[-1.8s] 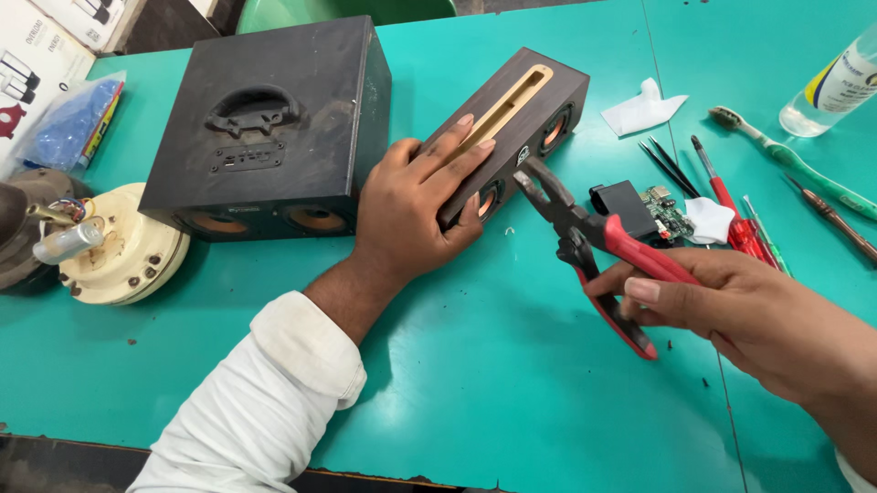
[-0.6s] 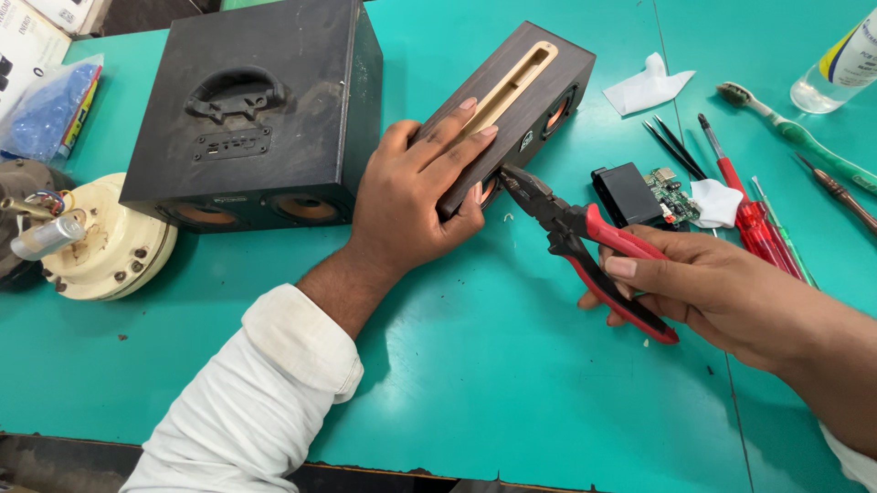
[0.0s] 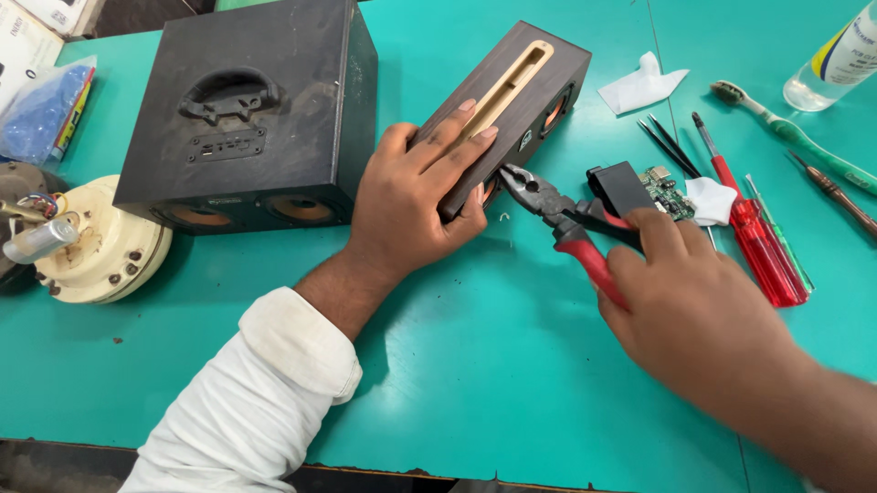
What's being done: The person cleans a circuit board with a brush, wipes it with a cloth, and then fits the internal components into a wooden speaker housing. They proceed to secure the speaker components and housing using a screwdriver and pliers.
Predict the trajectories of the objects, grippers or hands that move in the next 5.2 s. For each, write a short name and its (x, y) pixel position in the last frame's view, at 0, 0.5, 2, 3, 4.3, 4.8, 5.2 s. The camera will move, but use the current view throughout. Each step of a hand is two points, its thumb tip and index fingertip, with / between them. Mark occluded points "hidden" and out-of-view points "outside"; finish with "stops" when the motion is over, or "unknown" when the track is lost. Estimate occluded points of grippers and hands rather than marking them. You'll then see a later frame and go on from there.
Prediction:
red and black pliers: (575, 226) (593, 230) (581, 232) (586, 239) (588, 231) (606, 213) (717, 97)
small brown wooden speaker: (504, 112) (509, 107) (507, 112) (511, 112) (508, 111) (505, 113) (444, 138)
left hand: (476, 191)/(487, 131) (475, 188)/(488, 129) (477, 193)/(490, 133) (479, 191)/(492, 132) (478, 190)/(491, 131) (473, 189)/(486, 131) (534, 282)/(560, 242)
right hand: (600, 294)/(628, 271) (628, 274)/(636, 276) (604, 286)/(610, 280) (616, 267)/(606, 271) (614, 261)/(633, 285) (643, 273)/(691, 275) (736, 158)/(713, 126)

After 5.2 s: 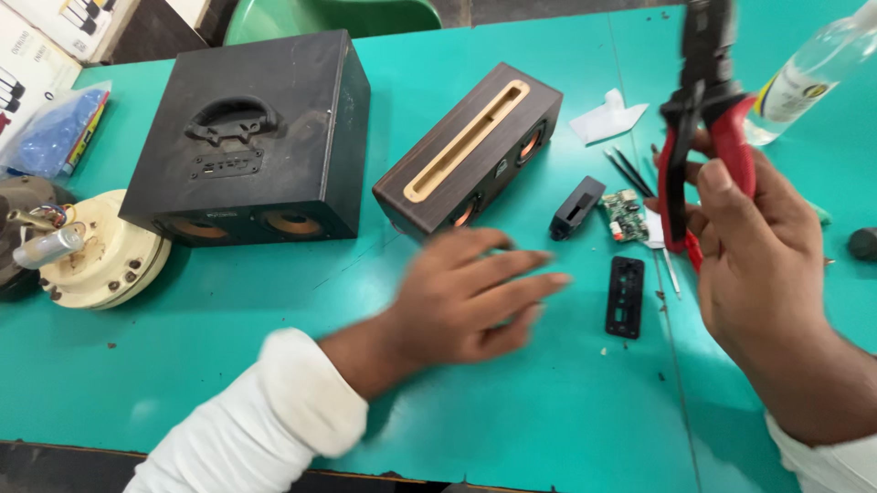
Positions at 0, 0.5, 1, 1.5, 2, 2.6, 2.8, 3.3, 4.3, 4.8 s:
red and black pliers: (703, 116) (703, 72) (662, 93) (655, 185) (600, 272) (566, 263) (570, 260) stops
small brown wooden speaker: (470, 153) (470, 153) (470, 153) (470, 153) (478, 165) (482, 142) stops
small black plastic housing: (577, 207) (592, 208) (603, 208) (622, 207) (658, 205) stops
small crumpled white cloth: (654, 226) (610, 234) (628, 234) (654, 234) (701, 233) stops
red-handled screwdriver: (689, 244) (628, 239) (640, 236) (660, 230) (702, 218) stops
left hand: (527, 298)/(552, 258) (618, 311)/(605, 217) (621, 262)/(659, 225) (475, 253)/(453, 195) (475, 235)/(449, 176) (469, 209)/(452, 153) (471, 212)/(455, 156) stops
right hand: (722, 176)/(700, 144) (691, 110)/(684, 104) (657, 132)/(650, 125) (688, 235)/(655, 216) (665, 297)/(642, 287) (618, 272)/(599, 281) (624, 272)/(615, 286) (624, 273)/(608, 282) (618, 282)/(607, 275) (609, 300)/(604, 289)

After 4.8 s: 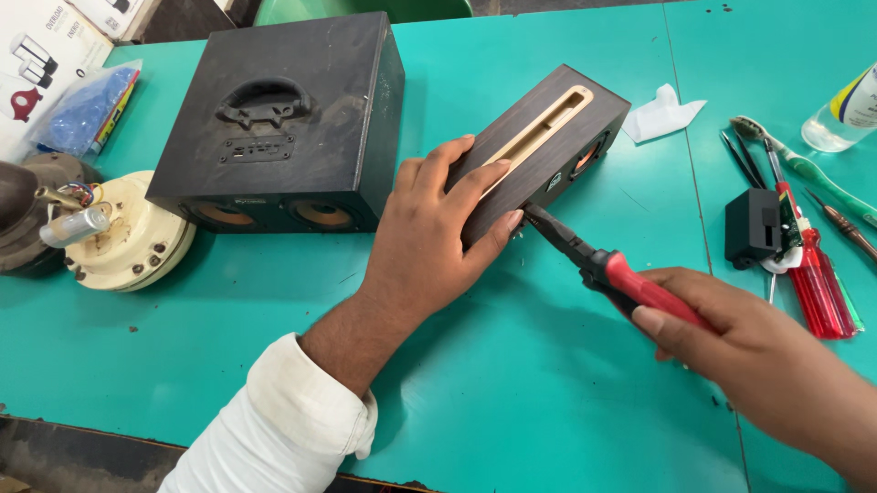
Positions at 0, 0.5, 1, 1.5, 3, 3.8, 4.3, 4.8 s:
left hand: (516, 221)/(499, 164) (514, 216)/(497, 160) (516, 220)/(499, 162) (516, 217)/(498, 161) (511, 215)/(491, 158) (513, 217)/(493, 161) (513, 219)/(493, 161) (501, 207)/(488, 150)
right hand: (645, 319)/(637, 307) (661, 316)/(656, 295) (652, 300)/(636, 299) (644, 326)/(678, 321) (652, 310)/(641, 287) (641, 313)/(633, 289) (650, 315)/(644, 300) (668, 326)/(706, 339)

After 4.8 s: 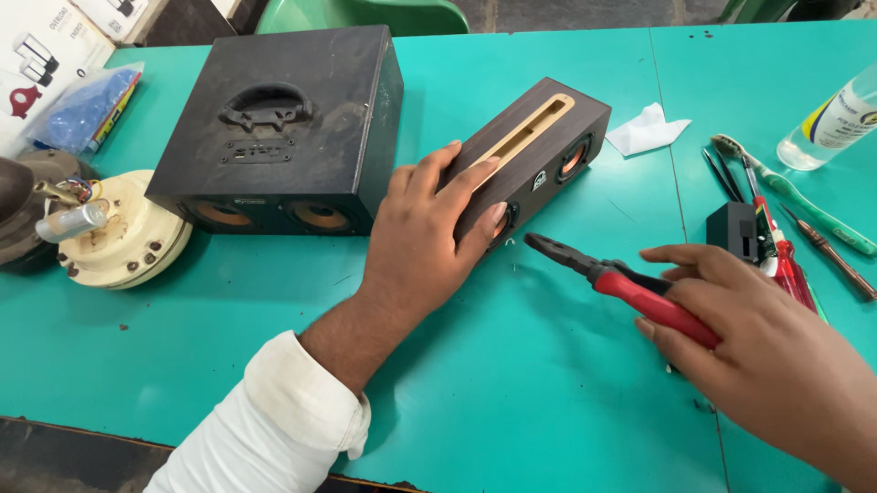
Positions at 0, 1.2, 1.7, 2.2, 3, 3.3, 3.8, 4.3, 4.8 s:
red and black pliers: (612, 279) (616, 237) (621, 231) (627, 235) (628, 233) (630, 239) (635, 257) (638, 244) (653, 232)
left hand: (501, 212)/(489, 158) (507, 218)/(498, 206) (504, 225)/(505, 208) (503, 220)/(501, 210) (507, 218)/(498, 202) (507, 224)/(505, 206) (504, 229)/(503, 213) stops
right hand: (656, 331)/(692, 343) (655, 262)/(623, 263) (680, 253)/(646, 251) (687, 247)/(653, 251) (690, 250)/(658, 251) (686, 257)/(665, 261) (679, 265)/(664, 281) (690, 258)/(670, 269) (697, 259)/(683, 258)

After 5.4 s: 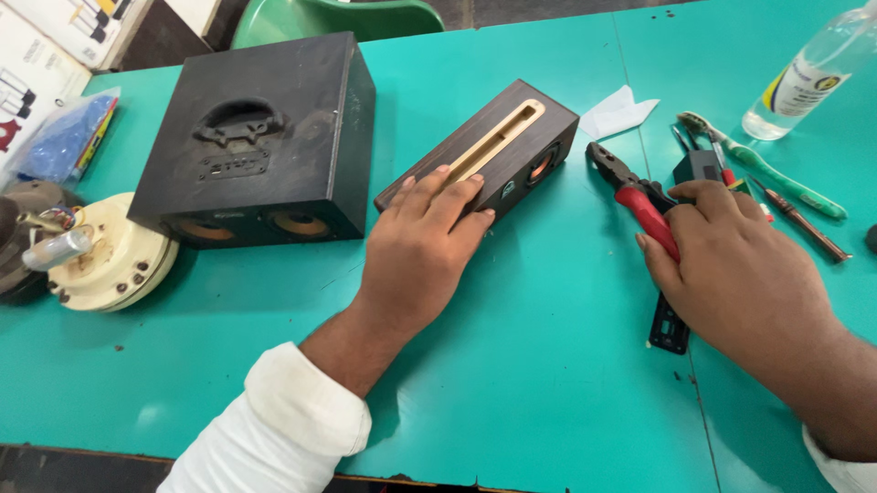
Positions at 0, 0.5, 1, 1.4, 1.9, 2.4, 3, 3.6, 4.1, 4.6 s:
red and black pliers: (640, 196) (632, 198) (630, 211) (634, 198) (634, 198) (634, 198) (634, 198) (643, 199) (650, 186) (586, 274)
small brown wooden speaker: (485, 155) (485, 157) (495, 166) (504, 166) (505, 163) (506, 162) (510, 160) (511, 162) (493, 173) (486, 156)
tiny black screw: hidden hidden hidden hidden (510, 228) (545, 184) (569, 221) stops
left hand: (484, 221)/(480, 210) (490, 223)/(482, 213) (489, 233)/(480, 199) (481, 220)/(482, 187) (480, 219)/(481, 186) (481, 222)/(482, 186) (483, 219)/(487, 183) (493, 226)/(493, 176) (467, 198)/(461, 166) (471, 207)/(462, 175)
right hand: (646, 247)/(686, 227) (630, 256)/(666, 218) (621, 251)/(641, 206) (524, 252)/(528, 232) (516, 242)/(528, 234) (568, 218)/(557, 193) (580, 223)/(578, 219) (625, 199)/(672, 192) (647, 204)/(684, 195) (605, 296)/(603, 295)

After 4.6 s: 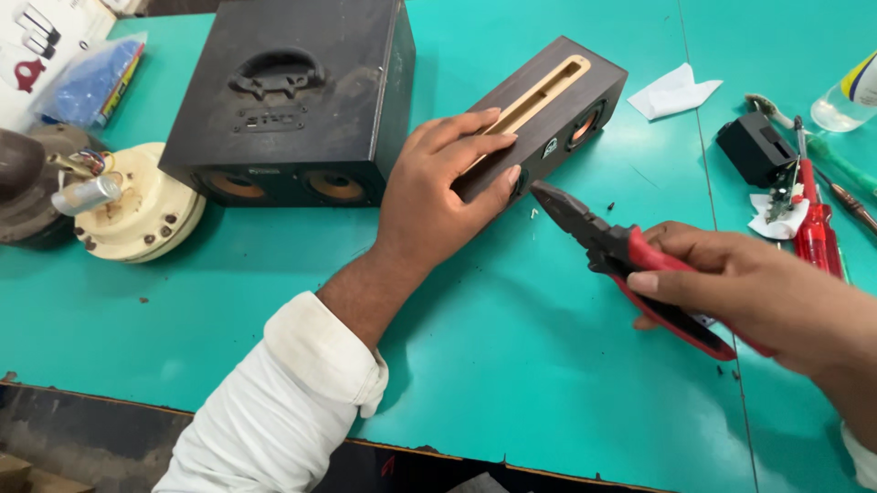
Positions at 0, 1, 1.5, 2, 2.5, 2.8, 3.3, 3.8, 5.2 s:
red and black pliers: (623, 256) (595, 280) (594, 278) (600, 272) (597, 274) (598, 272) (593, 273) (597, 274) (606, 256)
small brown wooden speaker: (534, 123) (556, 129) (556, 133) (565, 129) (563, 134) (566, 134) (563, 135) (569, 131) (549, 131)
left hand: (513, 176)/(507, 142) (526, 180)/(521, 151) (527, 184)/(524, 156) (529, 182)/(529, 157) (532, 188)/(530, 163) (532, 192)/(536, 162) (530, 191)/(531, 162) (532, 183)/(532, 156) (518, 164)/(511, 146)
right hand: (641, 280)/(636, 280) (624, 306)/(602, 304) (623, 302)/(597, 311) (621, 292)/(596, 303) (618, 299)/(604, 308) (616, 302)/(596, 308) (614, 306)/(590, 309) (595, 325)/(609, 317) (644, 297)/(607, 276)

